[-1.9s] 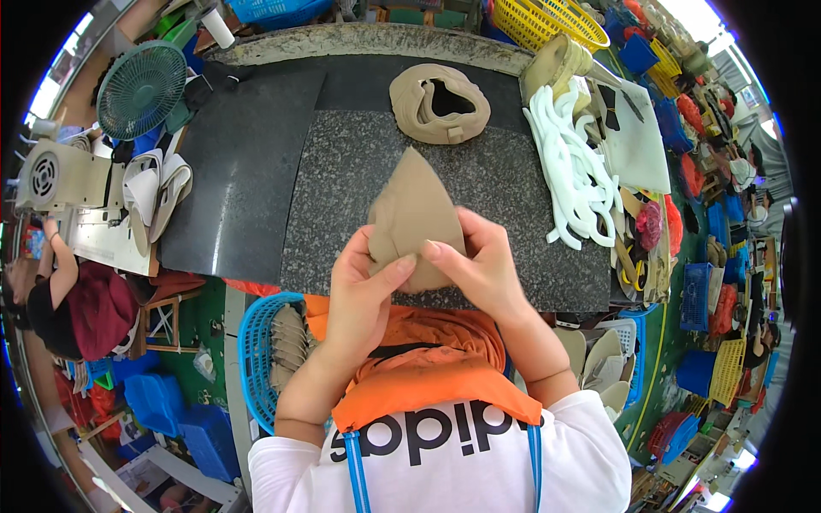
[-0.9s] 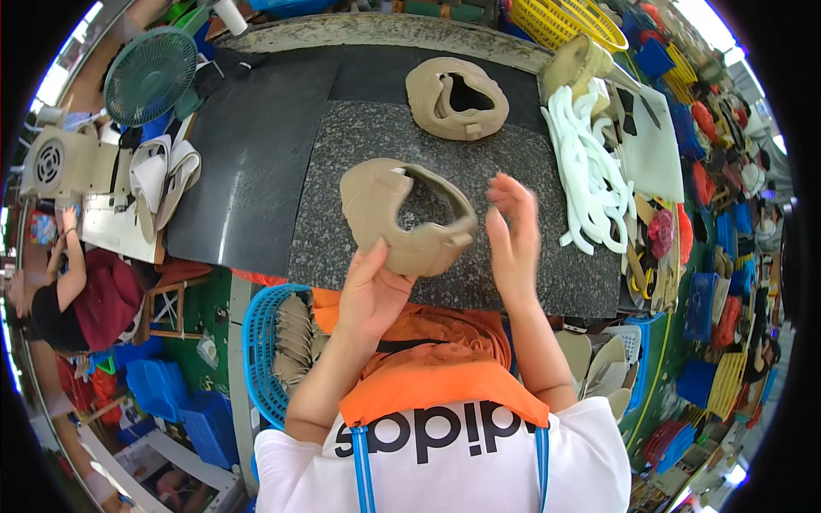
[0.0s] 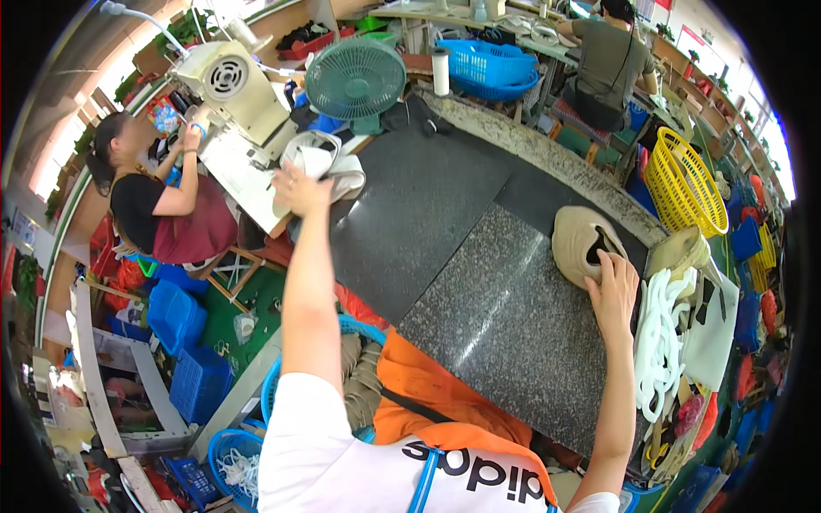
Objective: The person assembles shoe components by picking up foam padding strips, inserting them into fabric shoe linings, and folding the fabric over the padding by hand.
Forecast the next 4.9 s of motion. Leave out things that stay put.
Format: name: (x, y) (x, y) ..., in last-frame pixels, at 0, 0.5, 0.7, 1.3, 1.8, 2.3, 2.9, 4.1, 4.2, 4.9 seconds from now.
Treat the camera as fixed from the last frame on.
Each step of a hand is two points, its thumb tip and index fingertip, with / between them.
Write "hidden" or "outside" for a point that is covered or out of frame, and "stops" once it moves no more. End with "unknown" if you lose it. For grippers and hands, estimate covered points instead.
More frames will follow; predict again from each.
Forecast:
tan shoe upper with white lining: (312, 158) (409, 246) (475, 254) (592, 319) (634, 378) (563, 353) (550, 347) stops
tan shoe upper with white lining: hidden (434, 290) (456, 317) (471, 262) (482, 253) (466, 239) (431, 229) stops
tan shoe upper with white lining: (346, 180) (353, 191) (411, 197) (411, 197) hidden hidden hidden hidden hidden hidden
white foam padding strip: hidden hidden hidden hidden hidden hidden hidden (625, 374) (626, 336) (643, 351)
left hand: (324, 178)/(289, 164) (443, 285)/(450, 267) (448, 327)/(462, 310) (438, 270)/(447, 223) (452, 224)/(451, 188) (417, 203)/(402, 158) (554, 384)/(584, 370) (611, 357)/(615, 347) (603, 367)/(609, 356) (536, 281)/(541, 262)
right hand: (594, 280)/(603, 254) (482, 272)/(503, 235) (508, 267)/(514, 227) (635, 342)/(621, 320) (685, 395)/(676, 391) (541, 331)/(543, 310) (641, 338)/(649, 342) (645, 362)/(655, 345) (622, 356)/(634, 336) (644, 347)/(633, 347)

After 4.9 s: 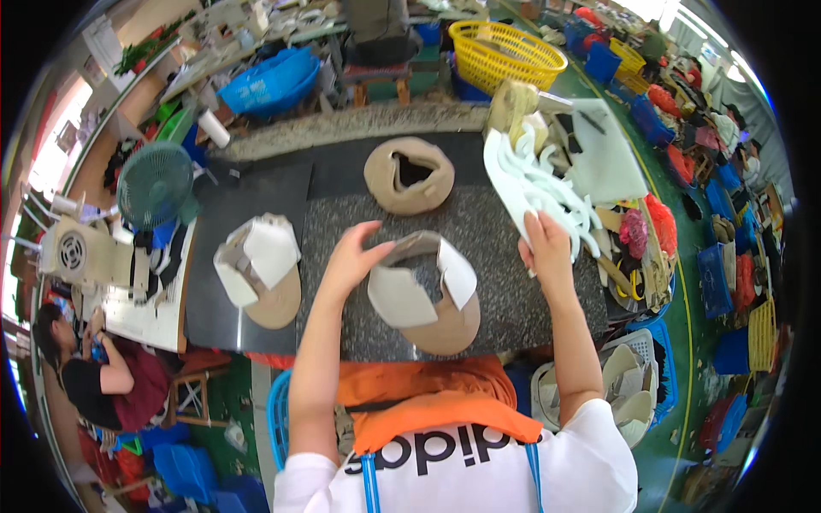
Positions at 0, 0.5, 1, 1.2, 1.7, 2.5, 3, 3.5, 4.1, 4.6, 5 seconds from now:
tan shoe upper with white lining: (426, 291) (441, 322) (452, 323) (451, 321) (453, 306) (449, 287) (462, 292) (445, 324) (414, 324) (402, 310) (399, 309)
white foam padding strip: (526, 224) (409, 276) (425, 279) (427, 278) (407, 265) (405, 286) (415, 293) (439, 270) (430, 279) (404, 277) (397, 273)
left hand: (381, 241)/(377, 222) (414, 270)/(423, 264) (422, 282)/(429, 273) (415, 289)/(421, 277) (414, 267)/(399, 267) (410, 275)/(414, 263) (423, 271)/(426, 259) (414, 295)/(407, 283) (445, 291)/(446, 279) (395, 288)/(392, 280) (390, 283)/(388, 267)
right hand: (523, 220)/(514, 227) (429, 279)/(428, 269) (441, 280)/(442, 275) (444, 282)/(451, 277) (418, 272)/(423, 265) (425, 260)/(433, 252) (442, 263)/(445, 254) (470, 280)/(468, 269) (419, 261)/(420, 255) (422, 271)/(418, 262) (412, 266)/(408, 257)

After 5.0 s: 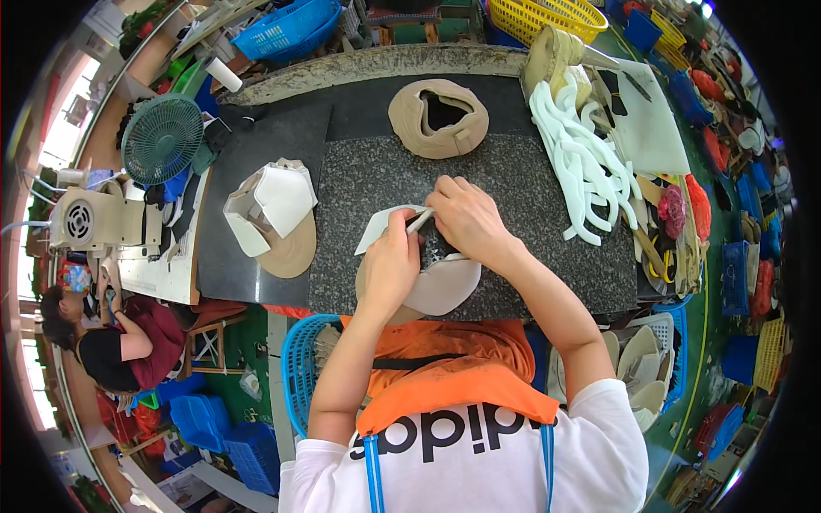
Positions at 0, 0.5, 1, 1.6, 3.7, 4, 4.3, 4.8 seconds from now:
tan shoe upper with white lining: (421, 260) (417, 258) (405, 260) (371, 208) (367, 222) (363, 219) (367, 229) (371, 242)
white foam padding strip: (419, 221) (400, 208) (412, 212) hidden hidden hidden hidden hidden
left hand: (411, 231)/(411, 213) (400, 220)/(395, 200) (402, 215)/(399, 212) (375, 247)/(395, 240) (346, 257)/(365, 210) (377, 278)/(368, 222) (363, 259)/(357, 216) (309, 249)/(343, 212)
right hand: (437, 213)/(432, 204) (417, 214)/(420, 214) (423, 224)/(431, 221) (396, 228)/(394, 197) (395, 169)/(410, 178) (385, 172)/(389, 181) (405, 174)/(408, 156) (416, 260)/(399, 238)

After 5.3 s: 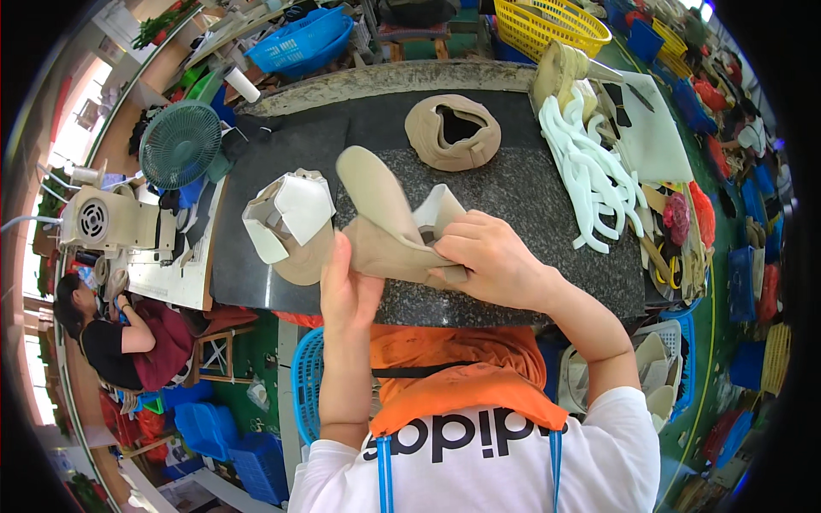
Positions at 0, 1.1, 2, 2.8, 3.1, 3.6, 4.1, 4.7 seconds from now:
tan shoe upper with white lining: (400, 231) (386, 240) (388, 256) (397, 246) (354, 220) (418, 245) (418, 255) (453, 250)
left hand: (334, 239)/(373, 213) (368, 254)/(375, 223) (375, 262)/(372, 222) (405, 264)/(403, 216) (384, 253)/(366, 209) (396, 285)/(396, 253) (377, 316)/(372, 287) (422, 326)/(438, 299)
right hand: (440, 279)/(450, 259) (423, 227)/(422, 179) (422, 274)/(441, 267) (421, 263)/(412, 253) (451, 254)/(451, 233) (419, 273)/(398, 250) (480, 264)/(469, 261) (468, 241)/(444, 219)

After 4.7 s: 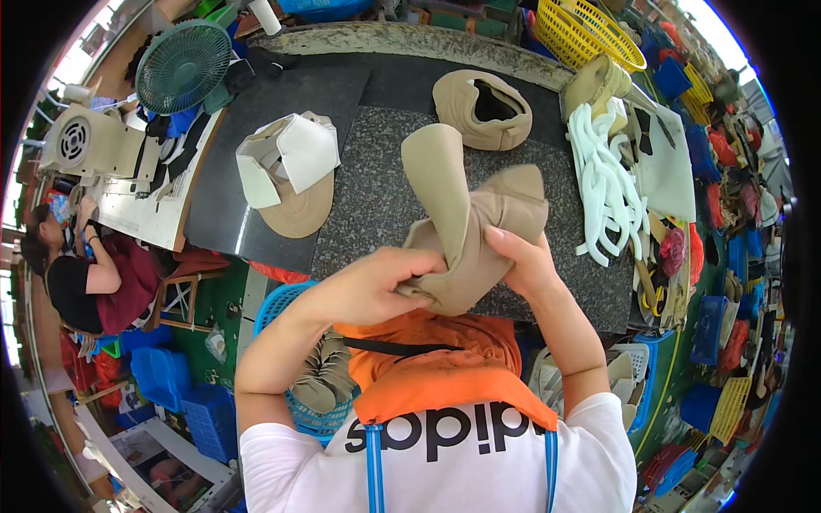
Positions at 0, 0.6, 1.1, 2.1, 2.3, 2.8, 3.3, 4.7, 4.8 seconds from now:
tan shoe upper with white lining: (472, 231) (452, 212) (469, 228) (498, 232) (499, 248) (495, 246) (511, 212) (439, 222) (435, 220)
left hand: (423, 307)/(444, 280) (399, 231)/(400, 207) (417, 214)/(417, 195) (465, 258)/(455, 243) (471, 292)/(471, 280) (471, 279)/(459, 289) (465, 267)/(464, 269) (452, 272)/(455, 235) (477, 253)/(478, 222)
right hand: (493, 226)/(467, 196) (480, 240)/(441, 219) (474, 259)/(469, 216) (493, 262)/(494, 215) (502, 274)/(489, 220) (494, 255)/(481, 212) (488, 273)/(491, 232) (490, 257)/(479, 244) (498, 269)/(486, 259)

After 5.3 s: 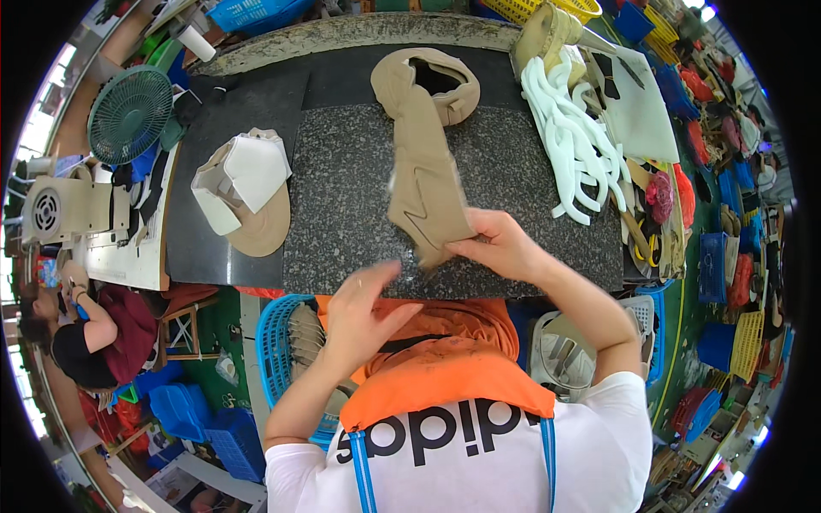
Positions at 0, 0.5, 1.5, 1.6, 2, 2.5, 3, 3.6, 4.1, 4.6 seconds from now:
tan shoe upper with white lining: (426, 186) (424, 209) (383, 220) (397, 220) (395, 220) (432, 78) stops
tan shoe upper with white lining: (244, 190) (244, 190) (244, 190) (244, 190) (244, 190) (246, 186) (409, 229) (418, 253) (447, 252) (458, 254)
white foam padding strip: hidden hidden hidden hidden hidden hidden hidden (395, 218) (410, 212) (426, 206)
left hand: (411, 307)/(397, 279) (439, 276)/(429, 261) (362, 248)/(375, 219) (361, 236)/(378, 208) (367, 219)/(383, 203) (250, 183)/(220, 172) (411, 225)/(390, 207) (390, 200)/(396, 190) (413, 213)/(418, 206) (421, 212)/(425, 198)
right hand: (448, 249)/(436, 236) (474, 197)/(449, 199) (462, 178)/(449, 186) (478, 185)/(494, 164) (412, 285)/(422, 268) (419, 112)/(417, 108) (584, 165)/(597, 158) (439, 217)/(437, 210) (424, 211)/(432, 206) (446, 200)/(461, 197)

